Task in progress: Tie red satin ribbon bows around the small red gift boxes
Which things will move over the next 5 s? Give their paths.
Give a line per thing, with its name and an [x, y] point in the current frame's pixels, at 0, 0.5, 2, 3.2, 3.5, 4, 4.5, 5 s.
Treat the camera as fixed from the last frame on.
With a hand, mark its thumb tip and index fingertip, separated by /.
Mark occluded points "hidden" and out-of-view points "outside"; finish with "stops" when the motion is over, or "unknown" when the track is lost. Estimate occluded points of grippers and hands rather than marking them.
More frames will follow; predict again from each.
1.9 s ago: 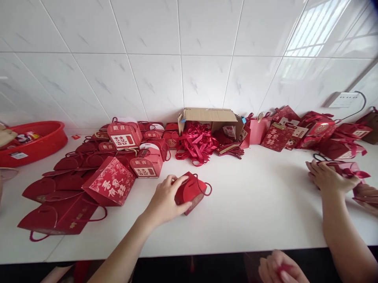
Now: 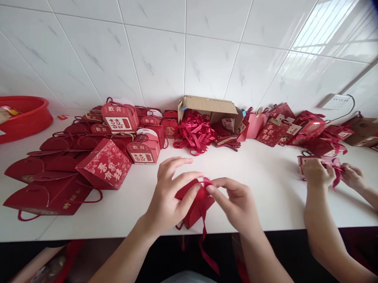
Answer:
red satin ribbon: [204, 206] [208, 205] [205, 210] [202, 199] [203, 197] [200, 199] [202, 194] [203, 201]
left hand: [193, 183]/[200, 180] [174, 189]/[175, 186] [179, 196]/[179, 198] [167, 204]/[168, 197] [167, 199]/[165, 200] [159, 198]/[157, 210] [130, 180]/[134, 184] [166, 158]/[167, 158]
right hand: [210, 191]/[205, 191] [226, 189]/[222, 199] [210, 216]/[205, 215] [225, 194]/[224, 194] [229, 193]/[225, 192] [224, 200]/[227, 193] [240, 189]/[245, 182] [236, 168]/[235, 165]

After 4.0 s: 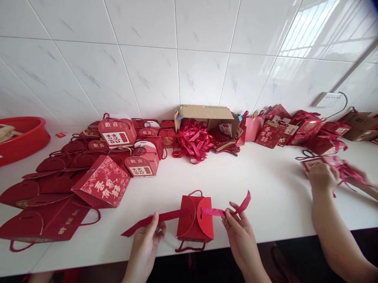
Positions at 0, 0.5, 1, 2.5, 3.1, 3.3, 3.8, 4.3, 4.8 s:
red satin ribbon: [204, 211] [205, 208] [206, 220] [213, 227] [197, 192] [194, 191] [196, 210] [198, 213] [198, 213]
left hand: [161, 213]/[160, 227] [129, 198]/[134, 202] [164, 175]/[165, 174] [180, 174]/[186, 186] [194, 179]/[197, 171] [190, 176]/[194, 174] [156, 188]/[156, 179] [180, 214]/[183, 197] [199, 219]/[195, 191]
right hand: [228, 211]/[231, 202] [244, 199]/[249, 190] [237, 179]/[236, 176] [222, 172]/[220, 175] [214, 190]/[201, 188] [214, 192]/[196, 192] [255, 199]/[248, 198] [232, 214]/[229, 198] [207, 218]/[203, 200]

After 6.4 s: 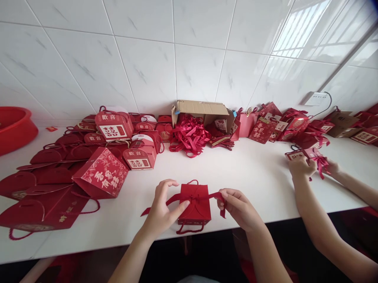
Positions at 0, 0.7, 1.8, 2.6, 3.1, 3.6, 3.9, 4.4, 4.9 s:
small red gift box with cord handles: [194, 204] [194, 207] [193, 213] [192, 212] [194, 214] stops
red satin ribbon: [198, 197] [195, 199] [200, 184] [194, 195] [195, 192] [198, 193] [199, 201] [197, 209] [193, 212]
left hand: [185, 200]/[179, 187] [189, 196]/[191, 179] [200, 188]/[203, 177] [188, 198]/[189, 201] [194, 193]/[189, 191] [195, 197]/[197, 195] [192, 198]/[198, 198] [192, 200]/[197, 203] [191, 195]/[194, 202]
right hand: [221, 191]/[221, 203] [198, 199]/[193, 203] [194, 198]/[196, 212] [197, 202]/[192, 198] [198, 198]/[193, 203] [200, 195]/[193, 196] [209, 198]/[206, 189] [200, 198]/[193, 193] [206, 203]/[188, 211]

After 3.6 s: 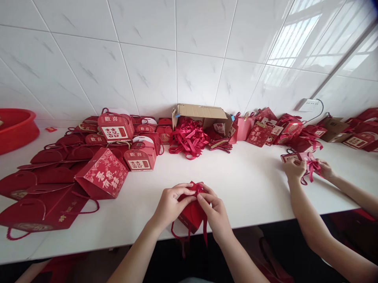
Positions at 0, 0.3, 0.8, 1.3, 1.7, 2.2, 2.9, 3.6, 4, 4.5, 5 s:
small red gift box with cord handles: [193, 213] [192, 213] [194, 215] [192, 214] [193, 213] [196, 215] [197, 217] stops
red satin ribbon: [197, 193] [198, 201] [196, 207] [192, 211] [196, 204] [199, 208] [200, 205] stops
left hand: [194, 197]/[196, 195] [192, 198]/[197, 198] [192, 200]/[197, 202] [190, 195]/[194, 202] [190, 194]/[192, 198] [194, 199]/[192, 207] [201, 198]/[190, 202] [202, 199]/[193, 205] [202, 202]/[196, 206] [202, 202]/[189, 204] [203, 203]/[193, 206]
right hand: [199, 195]/[192, 197] [208, 198]/[205, 189] [200, 198]/[193, 193] [205, 203]/[187, 210] [208, 203]/[192, 213] [207, 205]/[194, 217] [204, 196]/[204, 196] [209, 195]/[210, 195] [214, 193]/[214, 191] [212, 200]/[205, 195] [210, 198]/[200, 197]

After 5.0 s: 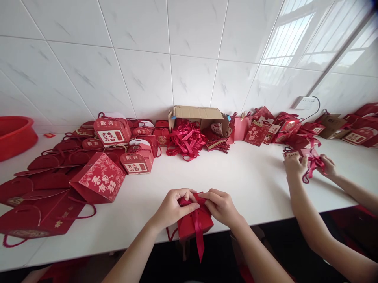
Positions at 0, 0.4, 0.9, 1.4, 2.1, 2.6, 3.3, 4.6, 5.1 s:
small red gift box with cord handles: [194, 219] [194, 217] [194, 218] [195, 217] [195, 216] [234, 186] [276, 150] stops
red satin ribbon: [197, 207] [195, 208] [197, 208] [197, 207] [195, 210] [233, 178] [277, 143] stops
red satin ribbon: hidden hidden hidden hidden hidden hidden hidden [233, 219] [262, 212]
left hand: [199, 204]/[189, 208] [198, 205]/[184, 208] [198, 203]/[187, 209] [196, 208]/[182, 207] [183, 189]/[189, 195] [163, 189]/[161, 184] [196, 173]/[198, 168] [185, 211]/[186, 213] [150, 159]/[142, 150]
right hand: [206, 199]/[196, 198] [205, 195]/[202, 194] [207, 197]/[210, 205] [212, 198]/[210, 204] [218, 229]/[212, 190] [229, 195]/[255, 178] [239, 195]/[244, 187] [282, 204]/[281, 205] [269, 202]/[268, 201]

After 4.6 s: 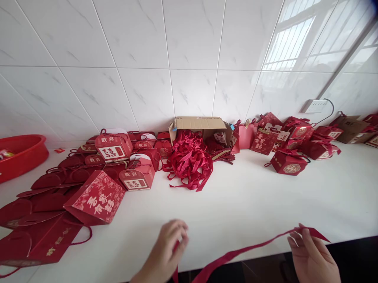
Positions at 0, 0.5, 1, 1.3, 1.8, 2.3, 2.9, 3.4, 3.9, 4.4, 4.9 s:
pinkish-red gift box with cream label: [138, 174] [141, 172] [185, 215] [185, 219] [187, 217] [187, 229] [189, 230] [188, 231] [185, 234] [187, 230] [187, 230]
red satin ribbon: [242, 251] [278, 241] [203, 249] [205, 247] [234, 239] [219, 249] [218, 249] [209, 246] [203, 241] [200, 234] [200, 242]
left hand: [185, 239]/[186, 242] [150, 175]/[142, 167] [184, 230]/[184, 213] [161, 213]/[165, 208] [190, 234]/[179, 205] [170, 220]/[188, 213] [177, 225]/[189, 218] [194, 227]/[198, 226] [182, 218]/[176, 197] [180, 213]/[175, 205] [182, 214]/[175, 207]
right hand: [302, 232]/[301, 233] [285, 228]/[284, 226] [204, 247]/[197, 249] [203, 243]/[199, 245] [238, 213]/[236, 212] [215, 232]/[216, 229] [212, 231]/[213, 226] [204, 229]/[199, 216] [222, 238]/[214, 241] [200, 209]/[202, 225] [192, 217]/[196, 234]

